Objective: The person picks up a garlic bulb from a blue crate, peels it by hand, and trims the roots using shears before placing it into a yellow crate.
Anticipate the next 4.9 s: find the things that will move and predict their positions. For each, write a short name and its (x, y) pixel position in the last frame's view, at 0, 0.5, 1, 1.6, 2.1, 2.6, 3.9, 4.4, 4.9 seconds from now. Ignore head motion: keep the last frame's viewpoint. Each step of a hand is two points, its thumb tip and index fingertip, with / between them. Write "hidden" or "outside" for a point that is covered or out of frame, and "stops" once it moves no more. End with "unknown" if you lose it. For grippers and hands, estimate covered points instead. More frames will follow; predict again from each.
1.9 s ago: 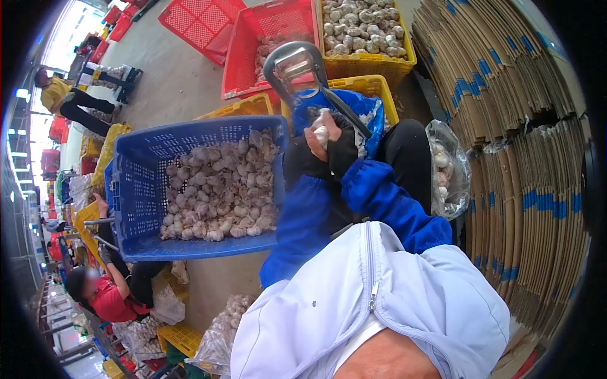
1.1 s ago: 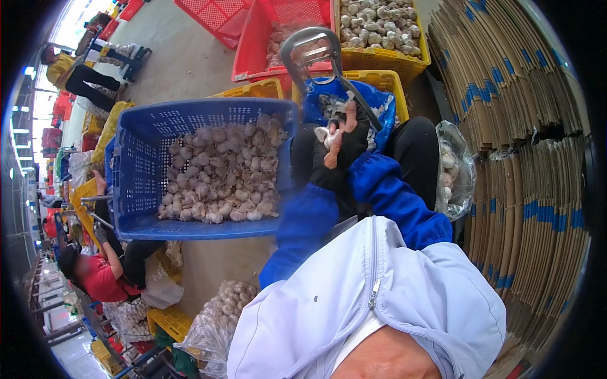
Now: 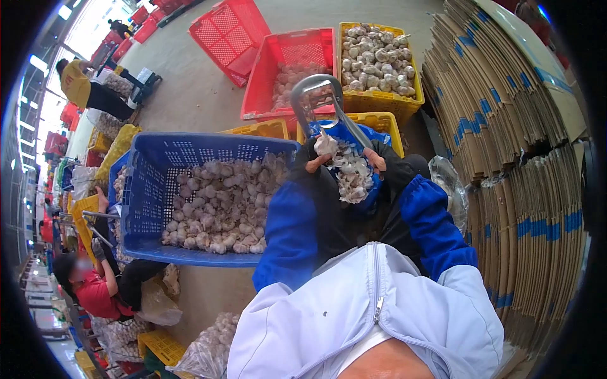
white garlic bulb: (325, 146) (330, 137) (326, 138) (338, 169) (339, 180) (335, 182) (333, 191) (428, 184) hidden
left hand: (329, 154)/(325, 137) (331, 139)/(335, 133) (327, 138)/(330, 132) (326, 163)/(326, 159) (334, 181)/(335, 172) (333, 183)/(334, 175) (319, 190)/(337, 187) (348, 194)/(352, 204) (233, 201)/(226, 197)
right hand: (364, 148)/(364, 157) (365, 149)/(366, 155) (353, 149)/(361, 145) (334, 163)/(331, 164) (349, 153)/(339, 162) (352, 160)/(340, 168) (355, 180)/(357, 175) (430, 171)/(427, 170) (442, 175)/(442, 169)

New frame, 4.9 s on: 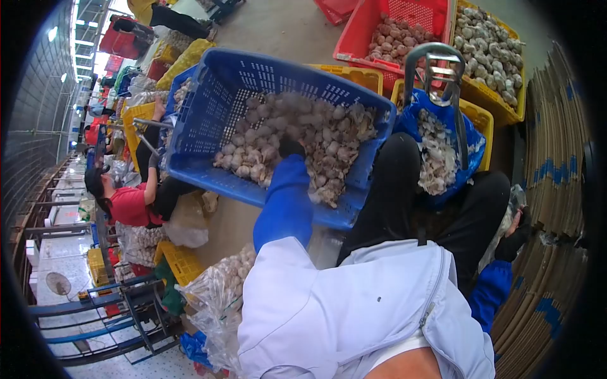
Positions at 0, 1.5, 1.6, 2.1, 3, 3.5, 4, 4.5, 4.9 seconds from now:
white garlic bulb: hidden (425, 142) (429, 134) (419, 125) (426, 127) (439, 144) (431, 136) (432, 118) (431, 114)
left hand: (304, 141)/(297, 135) (419, 130)/(425, 130) (424, 121)/(427, 122) (412, 120)/(414, 118) (428, 128)/(427, 119) (445, 149)/(445, 134) (436, 145)/(433, 125) (423, 118)/(432, 111) (411, 101)/(438, 107)
right hand: (518, 212)/(520, 205) (452, 168)/(452, 159) (450, 164)/(451, 153) (428, 126)/(432, 120) (433, 139)/(438, 139) (442, 149)/(443, 154) (452, 164)/(466, 149) (466, 160)/(468, 156) (470, 163)/(473, 158)

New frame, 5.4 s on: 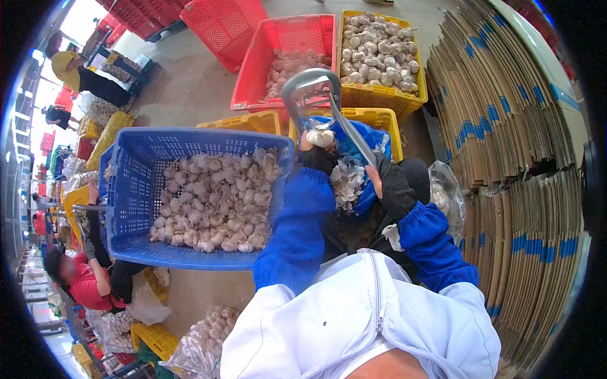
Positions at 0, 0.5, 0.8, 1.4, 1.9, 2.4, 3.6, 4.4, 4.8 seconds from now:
white garlic bulb: (321, 136) (320, 136) (320, 134) (301, 154) (310, 146) (320, 135) (325, 182) (336, 190) (332, 196)
left hand: (302, 127)/(328, 126) (300, 127)/(328, 125) (292, 124)/(325, 124) (287, 146)/(309, 140) (295, 141)/(314, 133) (307, 128)/(327, 125) (323, 184)/(323, 175) (326, 198)/(328, 182) (317, 197)/(330, 185)
right hand: (367, 166)/(375, 156) (367, 170)/(378, 158) (359, 166)/(368, 153) (359, 163)/(366, 157) (369, 169)/(371, 166) (363, 168)/(371, 159) (338, 168)/(320, 167) (351, 176)/(331, 180) (344, 175)/(332, 172)

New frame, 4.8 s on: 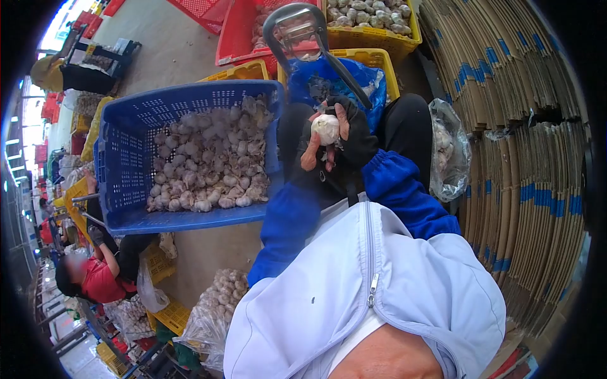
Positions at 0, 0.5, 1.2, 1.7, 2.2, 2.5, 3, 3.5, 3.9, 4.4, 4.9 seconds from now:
white garlic bulb: (325, 129) (401, 111) hidden hidden hidden hidden hidden hidden hidden hidden hidden
white garlic bulb: hidden hidden hidden (245, 112) (303, 77) (304, 72) (306, 72) (305, 72) (283, 93) (308, 82) (304, 72)
left hand: (309, 130)/(322, 118) (294, 142)/(299, 135) (195, 169)/(192, 168) (239, 115)/(247, 106) (300, 79)/(308, 73) (301, 74)/(309, 69) (292, 71)/(310, 68) (293, 72)/(310, 66) (270, 88)/(287, 84) (289, 72)/(311, 71) (292, 65)/(305, 61)
right hand: (336, 105)/(324, 105) (397, 113)/(399, 108) (422, 117)/(425, 107) (356, 100)/(362, 88) (365, 101)/(367, 92) (366, 100)/(369, 90) (363, 102)/(373, 88) (349, 91)/(354, 88) (355, 100)/(362, 94) (362, 103)/(363, 96) (363, 103)/(367, 93)

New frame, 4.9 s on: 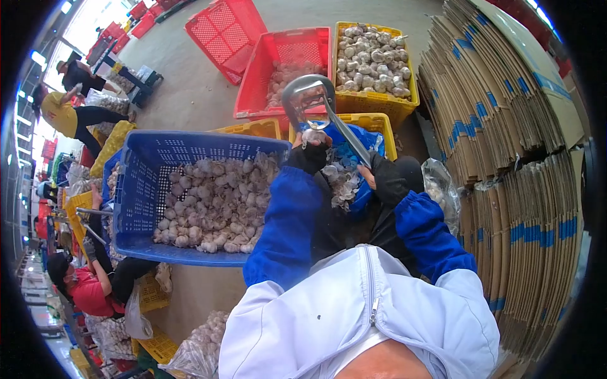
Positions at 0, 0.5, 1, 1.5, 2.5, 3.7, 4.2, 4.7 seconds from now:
white garlic bulb: (314, 137) (314, 138) (328, 168) (327, 184) (335, 195) hidden hidden hidden
left hand: (304, 131)/(315, 127) (301, 135)/(314, 130) (326, 166)/(328, 160) (328, 184)/(335, 179) (325, 191)/(329, 185) (245, 210)/(239, 206) (201, 211)/(193, 207) (254, 164)/(265, 153)
right hand: (362, 167)/(366, 158) (351, 154)/(357, 153) (336, 165)/(328, 168) (333, 172)/(331, 170) (339, 202)/(331, 185) (436, 205)/(436, 200) (429, 177)/(430, 172) (353, 160)/(359, 148)

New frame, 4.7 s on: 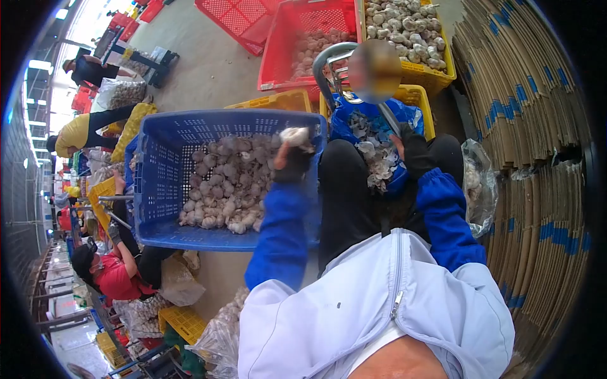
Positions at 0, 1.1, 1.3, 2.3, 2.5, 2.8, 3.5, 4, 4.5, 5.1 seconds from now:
white garlic bulb: (296, 137) (352, 110) (351, 108) (347, 129) (350, 117) (351, 113) (358, 148) (382, 150) (375, 154) (372, 166)
left hand: (284, 142)/(295, 130) (344, 112)/(356, 112) (347, 111)/(354, 110) (336, 123)/(350, 118) (339, 110)/(355, 112) (338, 103)/(355, 107) (367, 130)/(371, 125) (382, 141)/(378, 129) (378, 157)/(374, 139) (365, 165)/(366, 156)
right hand: (393, 138)/(399, 124) (399, 147)/(406, 133) (392, 136)/(396, 127) (405, 147)/(404, 139) (405, 146)/(406, 138) (398, 142)/(404, 137) (381, 146)/(385, 148) (388, 152)/(384, 158) (389, 126)/(374, 136) (367, 166)/(363, 159)

